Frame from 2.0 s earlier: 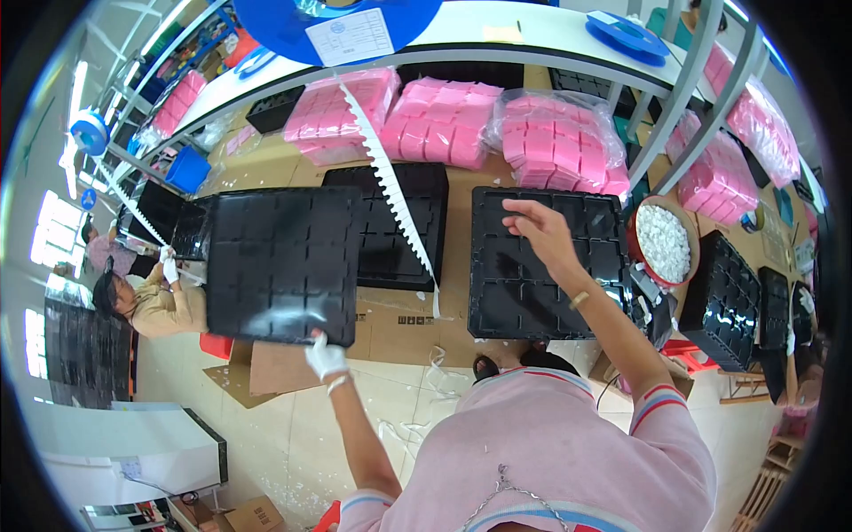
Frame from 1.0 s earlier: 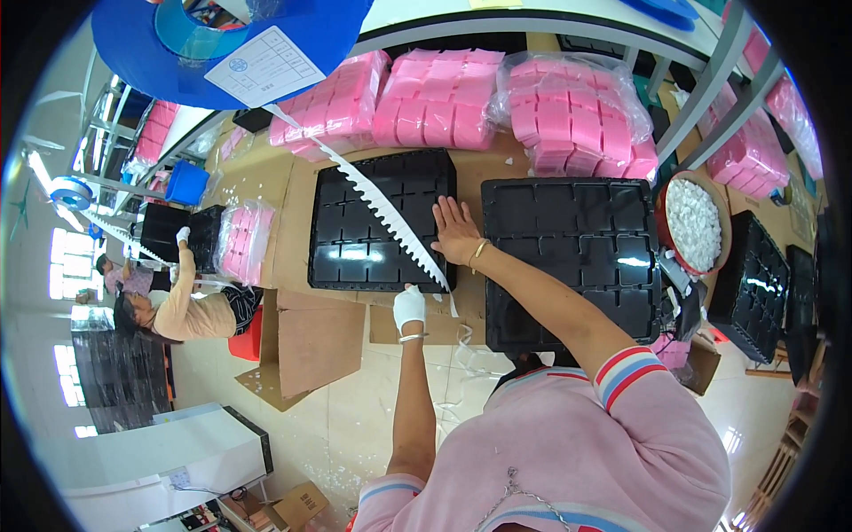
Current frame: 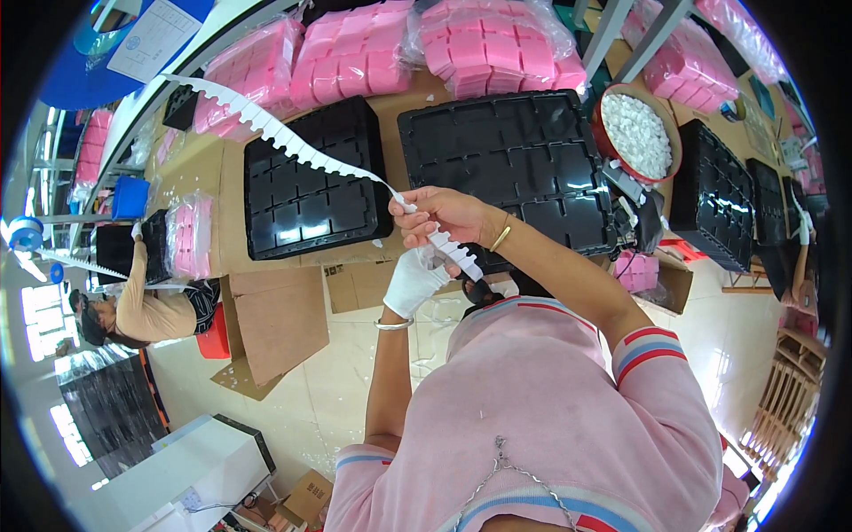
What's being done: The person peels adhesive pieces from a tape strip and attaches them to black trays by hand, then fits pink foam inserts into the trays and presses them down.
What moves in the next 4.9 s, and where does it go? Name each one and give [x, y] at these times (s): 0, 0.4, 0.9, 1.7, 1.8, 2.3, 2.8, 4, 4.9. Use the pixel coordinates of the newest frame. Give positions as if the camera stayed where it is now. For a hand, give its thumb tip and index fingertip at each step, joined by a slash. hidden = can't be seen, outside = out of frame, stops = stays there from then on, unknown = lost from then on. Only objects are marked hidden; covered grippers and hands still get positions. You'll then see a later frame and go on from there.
white notched tape strip: [296, 146] [281, 186] [268, 170] [317, 156] [318, 138] [248, 201] [316, 174] [246, 228] [302, 211]
small white adhesive piece: hidden hidden [449, 194] [429, 133] [431, 133] hidden hidden hidden hidden
small white adhesive piece: hidden hidden hidden hidden hidden hidden [450, 191] [428, 129] hidden
left hand: [457, 264]/[454, 254] [447, 248]/[446, 246] [421, 246]/[432, 256] [428, 302]/[430, 306] [426, 296]/[427, 301] [441, 273]/[440, 270] [445, 277]/[444, 274] [433, 306]/[434, 311] [441, 293]/[441, 293]
right hand: [400, 213]/[403, 212] [464, 233]/[463, 227] [461, 190]/[462, 185] [432, 123]/[434, 123] [432, 123]/[435, 122] [428, 126]/[429, 124] [460, 184]/[460, 179] [428, 125]/[429, 117] [469, 242]/[467, 237]

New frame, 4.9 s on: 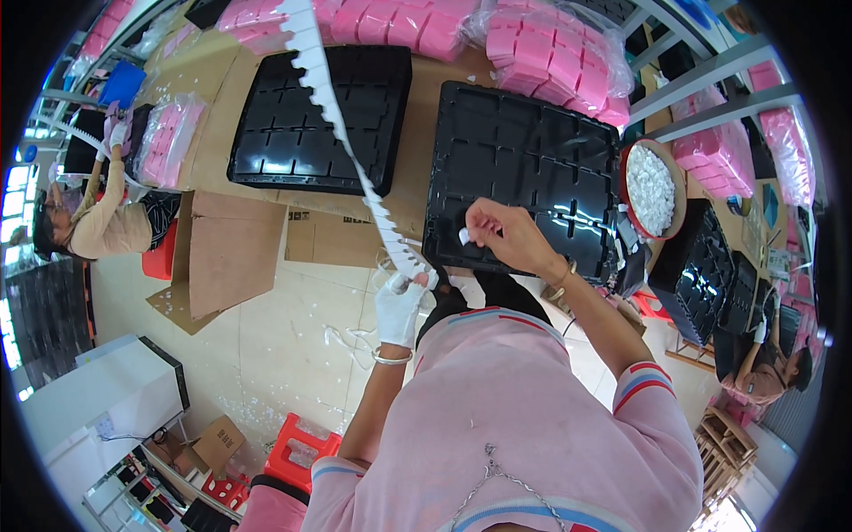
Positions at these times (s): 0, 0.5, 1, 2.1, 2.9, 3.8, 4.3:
white notched tape strip: [341, 133] [306, 150] [365, 152] [319, 173] [342, 167] [420, 149] [372, 217]
small white adhesive piece: hidden [453, 275] [456, 253] hidden hidden hidden hidden
small white adhesive piece: hidden hidden hidden [462, 298] [578, 289] hidden hidden
left hand: [425, 272]/[424, 273] [442, 273]/[437, 263] [421, 276]/[427, 281] [430, 293]/[428, 286] [460, 307]/[462, 310] [510, 318]/[506, 314] [553, 299]/[546, 293]
right hand: [475, 230]/[475, 225] [459, 271]/[459, 263] [464, 243]/[468, 240] [471, 289]/[476, 286] [586, 282]/[586, 279] [576, 304]/[577, 296] [660, 214]/[659, 204]

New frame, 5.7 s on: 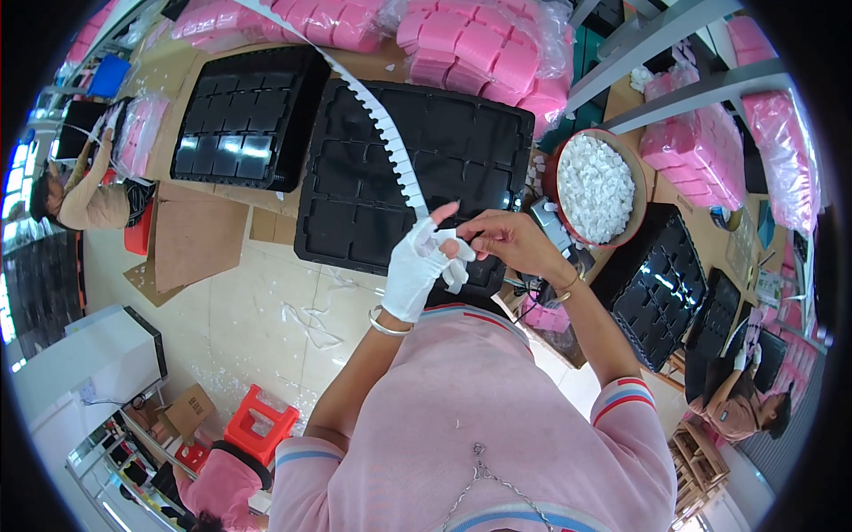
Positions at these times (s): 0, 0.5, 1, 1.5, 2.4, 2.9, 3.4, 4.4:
white notched tape strip: [379, 117] [336, 131] [327, 139] [236, 169] [181, 69] stops
small white adhesive piece: hidden hidden [513, 159] [507, 129] hidden hidden hidden hidden
small white adhesive piece: hidden hidden hidden hidden [494, 174] [504, 133] [505, 134] hidden
left hand: [457, 241]/[452, 211] [468, 248]/[464, 228] [385, 255]/[379, 246] [385, 240]/[376, 238] [275, 298]/[257, 294] [373, 224]/[369, 212] [380, 236]/[377, 226] [345, 199]/[347, 190]
right hand: [476, 245]/[462, 229] [473, 246]/[487, 245] [524, 159]/[524, 155] [514, 123]/[516, 118] [508, 172]/[504, 166] [513, 126]/[512, 123] [505, 131]/[511, 123] [576, 184]/[574, 171]

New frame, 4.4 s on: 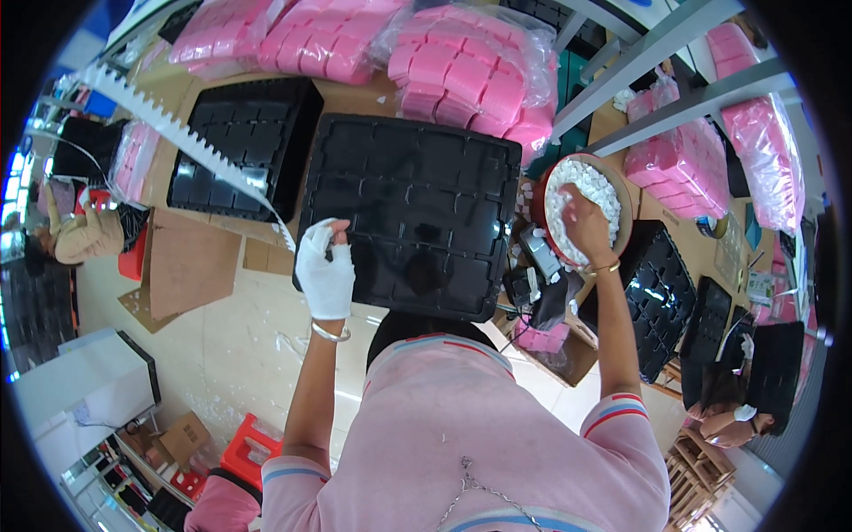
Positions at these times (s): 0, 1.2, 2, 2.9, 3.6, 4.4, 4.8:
pink foam insert: hidden [453, 74] [410, 204] [413, 209] [411, 206] [409, 210] [409, 215]
left hand: [344, 234]/[346, 225] [377, 47]/[371, 52] [309, 241]/[310, 251] [337, 231]/[328, 211] [372, 168]/[349, 137] [341, 134]/[319, 126] [348, 219]/[335, 182]
right hand: [564, 211]/[562, 198] [521, 102]/[520, 99] [480, 278]/[484, 277] [469, 263]/[476, 230] [455, 192]/[485, 162] [499, 166]/[524, 156] [471, 242]/[488, 203]

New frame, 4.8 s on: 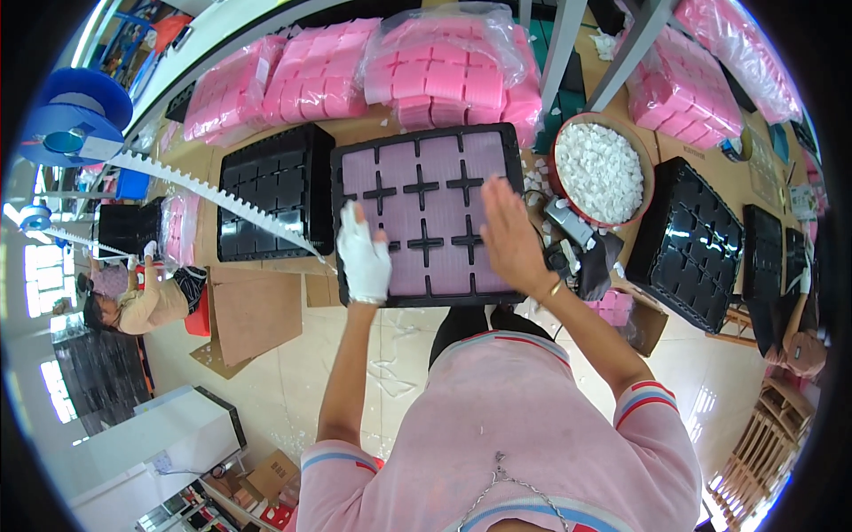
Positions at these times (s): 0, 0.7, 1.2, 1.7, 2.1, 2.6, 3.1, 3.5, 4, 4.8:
black plastic tray: [427, 215] [428, 219] [420, 228] [187, 317] [253, 220] [271, 202] [276, 199] stops
white notched tape strip: [220, 198] [220, 198] [220, 198] [220, 198] [220, 198] [220, 198] [220, 198] [231, 197] [245, 215] [264, 248]
left hand: [379, 233]/[357, 204] [395, 305]/[365, 269] [372, 296]/[368, 269] [226, 362]/[227, 360] [251, 262]/[258, 265] [278, 248]/[288, 271] [292, 256]/[315, 264] [344, 292]/[330, 272] [303, 309]/[306, 304] [342, 306]/[353, 295]
right hand: [491, 226]/[495, 185] [512, 300]/[494, 273] [502, 309]/[482, 292] [423, 184]/[400, 157] [307, 178]/[292, 155] [317, 203]/[318, 167] [312, 236]/[293, 210] [278, 251]/[281, 248] [342, 304]/[319, 278] [377, 306]/[381, 298]

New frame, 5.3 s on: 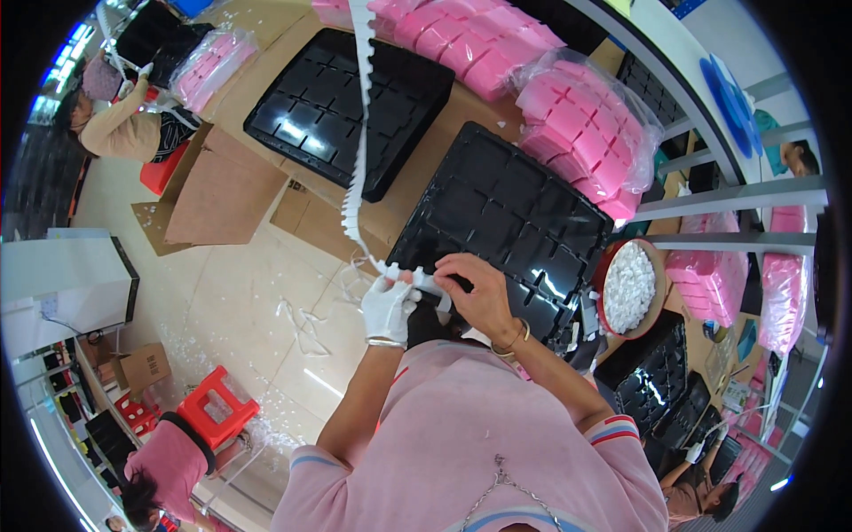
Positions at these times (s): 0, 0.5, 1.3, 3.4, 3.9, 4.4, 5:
white notched tape strip: [362, 146] [384, 128] [370, 131] [366, 213] [349, 205] [360, 199] [384, 226]
small white adhesive piece: hidden hidden hidden [422, 311] [416, 272] [420, 268] hidden
left hand: [407, 272]/[404, 274] [383, 292]/[378, 290] [394, 283]/[390, 281] [408, 303]/[401, 307] [390, 295]/[388, 296] [396, 297]/[390, 296] [441, 321]/[434, 318]
right hand: [445, 273]/[447, 267] [490, 153]/[493, 149] [489, 144]/[492, 144] [428, 304]/[429, 301] [424, 269]/[427, 266] [427, 260]/[430, 259] [455, 321]/[458, 318]

